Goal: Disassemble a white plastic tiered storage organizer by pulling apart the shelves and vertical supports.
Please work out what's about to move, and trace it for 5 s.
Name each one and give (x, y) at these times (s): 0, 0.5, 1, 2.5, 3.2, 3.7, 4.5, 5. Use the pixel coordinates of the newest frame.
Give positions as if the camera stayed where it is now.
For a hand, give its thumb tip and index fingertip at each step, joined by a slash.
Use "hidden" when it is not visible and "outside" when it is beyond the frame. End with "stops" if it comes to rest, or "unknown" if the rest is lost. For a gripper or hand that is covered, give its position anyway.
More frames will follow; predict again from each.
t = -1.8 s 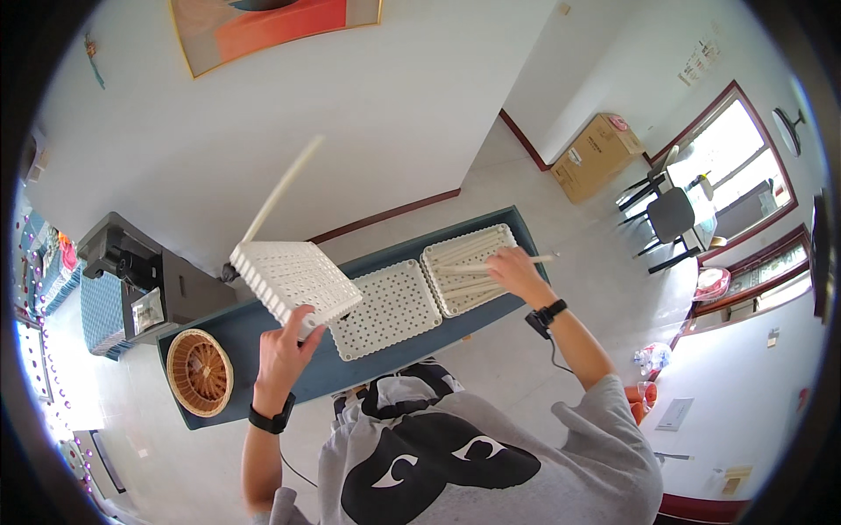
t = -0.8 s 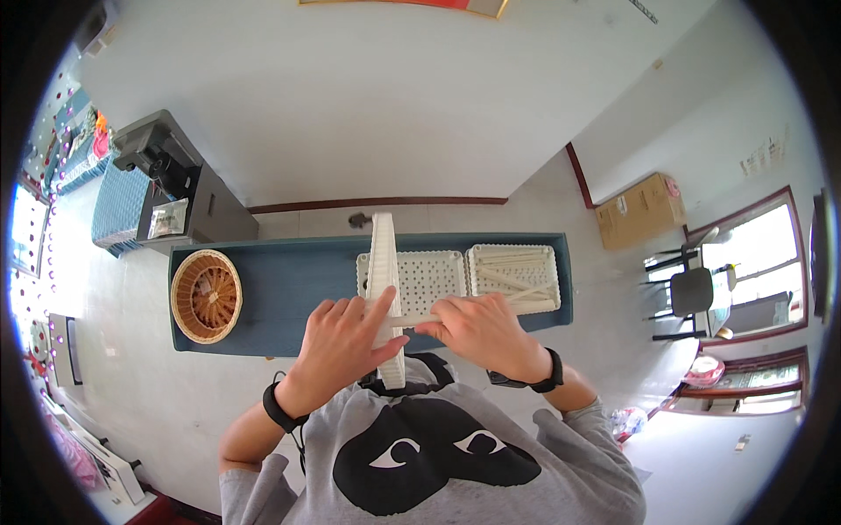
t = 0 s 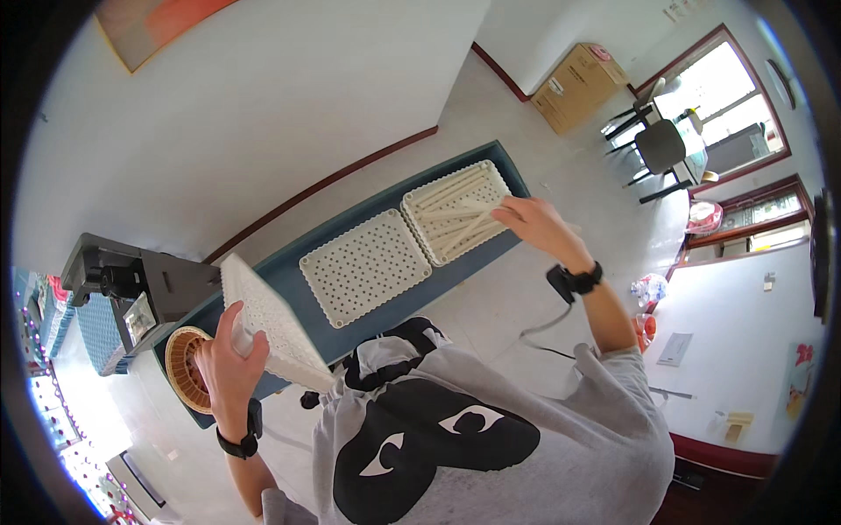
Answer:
white perforated base tray: (276, 328) (309, 303) (298, 309) (334, 262) (562, 220) (543, 223) (355, 285) (321, 272)
black caster wheel: hidden hidden (323, 338) (343, 318) (411, 239) (457, 218) stops
black caster wheel: hidden hidden hidden hidden (517, 120) (480, 134) (260, 263) (302, 332)
black caster wheel: hidden hidden hidden hidden (470, 193) (460, 207) (297, 351) (257, 186)
black caster wheel: hidden hidden hidden hidden (546, 309) (538, 306) (438, 352) (333, 388)
left hand: (262, 331)/(242, 299) (321, 352)/(296, 300) (334, 334)/(312, 295) (354, 301)/(319, 253) (420, 245)/(416, 226) (428, 246)/(426, 213) (268, 261)/(265, 252) (317, 346)/(311, 343)
right hand: (501, 220)/(499, 210) (396, 274)/(381, 230) (348, 323)/(316, 281) (371, 253)/(367, 235) (616, 251)/(615, 245) (593, 247)/(592, 239) (427, 308)/(437, 271) (357, 349)/(331, 303)

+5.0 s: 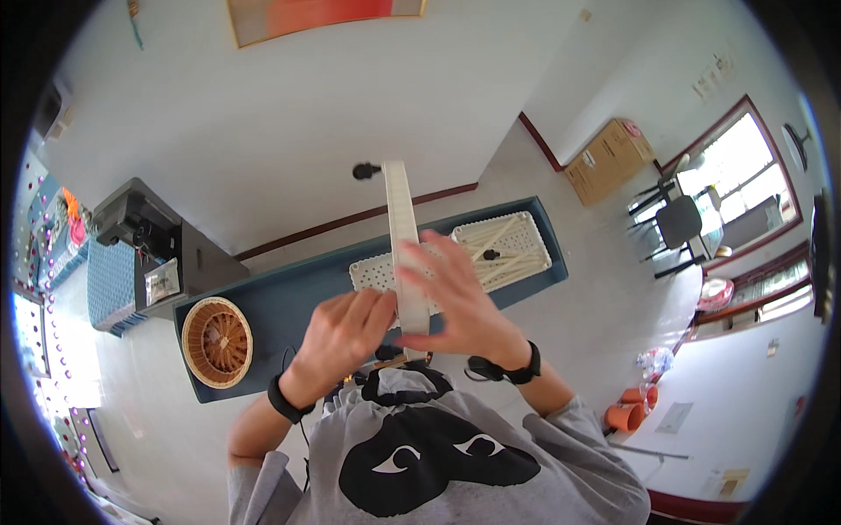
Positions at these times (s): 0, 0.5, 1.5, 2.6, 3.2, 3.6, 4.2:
white perforated base tray: (405, 247) (414, 298) (575, 336) (461, 296) (584, 317) (531, 324) (479, 312)
black caster wheel: (348, 318) (389, 395) (495, 267) stops
black caster wheel: (364, 171) (381, 226) (590, 288) hidden (469, 250) (486, 258) (486, 258)
black caster wheel: (388, 352) hidden hidden (449, 298) (558, 291) (492, 274) (404, 251)
left hand: (384, 310)/(384, 301) (383, 385)/(376, 384) (493, 330)/(498, 310) (412, 376)/(405, 370) (476, 281)/(478, 247) (481, 292)/(476, 270) (413, 252)/(392, 259)
right hand: (413, 326)/(408, 273) (397, 394)/(398, 365) (562, 331)/(581, 322) (462, 366)/(467, 353) (584, 344)/(606, 338) (555, 386)/(563, 383) (533, 376)/(548, 362)

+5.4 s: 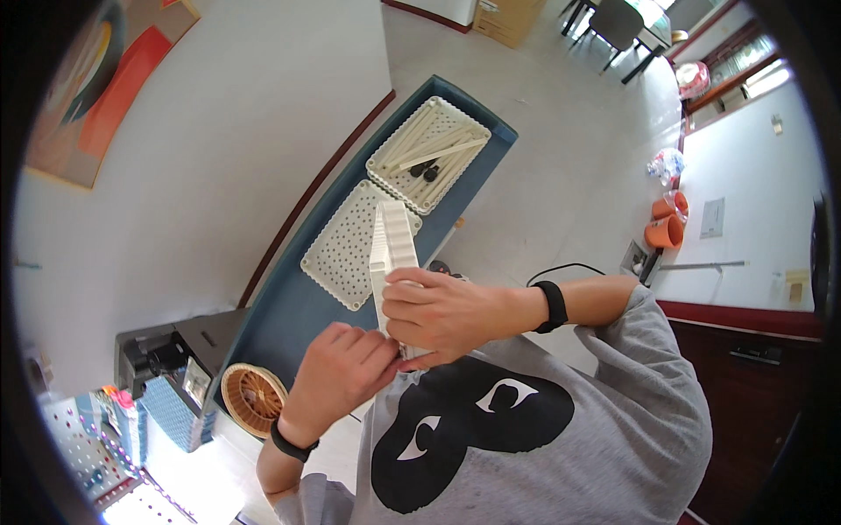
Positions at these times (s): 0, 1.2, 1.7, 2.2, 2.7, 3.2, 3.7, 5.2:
white perforated base tray: (393, 262) (536, 227) (407, 256) (368, 249) (367, 241) (365, 256) (347, 270) (347, 270)
white perforated shelf tray: (428, 154) (428, 154) (428, 154) (428, 154) (428, 154) (429, 158) (423, 172) (441, 178)
black caster wheel: (419, 169) (419, 169) (419, 169) (419, 169) (419, 169) (432, 165) (424, 182) (444, 192)
black caster wheel: (431, 173) (431, 173) (431, 173) (431, 173) (431, 173) (433, 178) (425, 194) (447, 205)
black caster wheel: (415, 172) (415, 172) (415, 172) (415, 172) (415, 172) (419, 174) (411, 188) (425, 201)
black caster wheel: (398, 354) (437, 138) (432, 135) (432, 135) (432, 135) (435, 138) (429, 152) (445, 158)
left hand: (398, 366)/(393, 353) (425, 153)/(422, 136) (341, 277)/(349, 276) (321, 284)/(314, 282) (327, 276)/(318, 271) (322, 288)/(314, 286) (351, 265)/(333, 258) (338, 291)/(313, 295)
right hand: (414, 366)/(408, 328) (545, 239)/(565, 243) (456, 263)/(455, 242) (411, 232)/(412, 204) (409, 242)/(400, 212) (478, 133)/(474, 116) (463, 130)/(460, 126) (475, 128)/(470, 130)

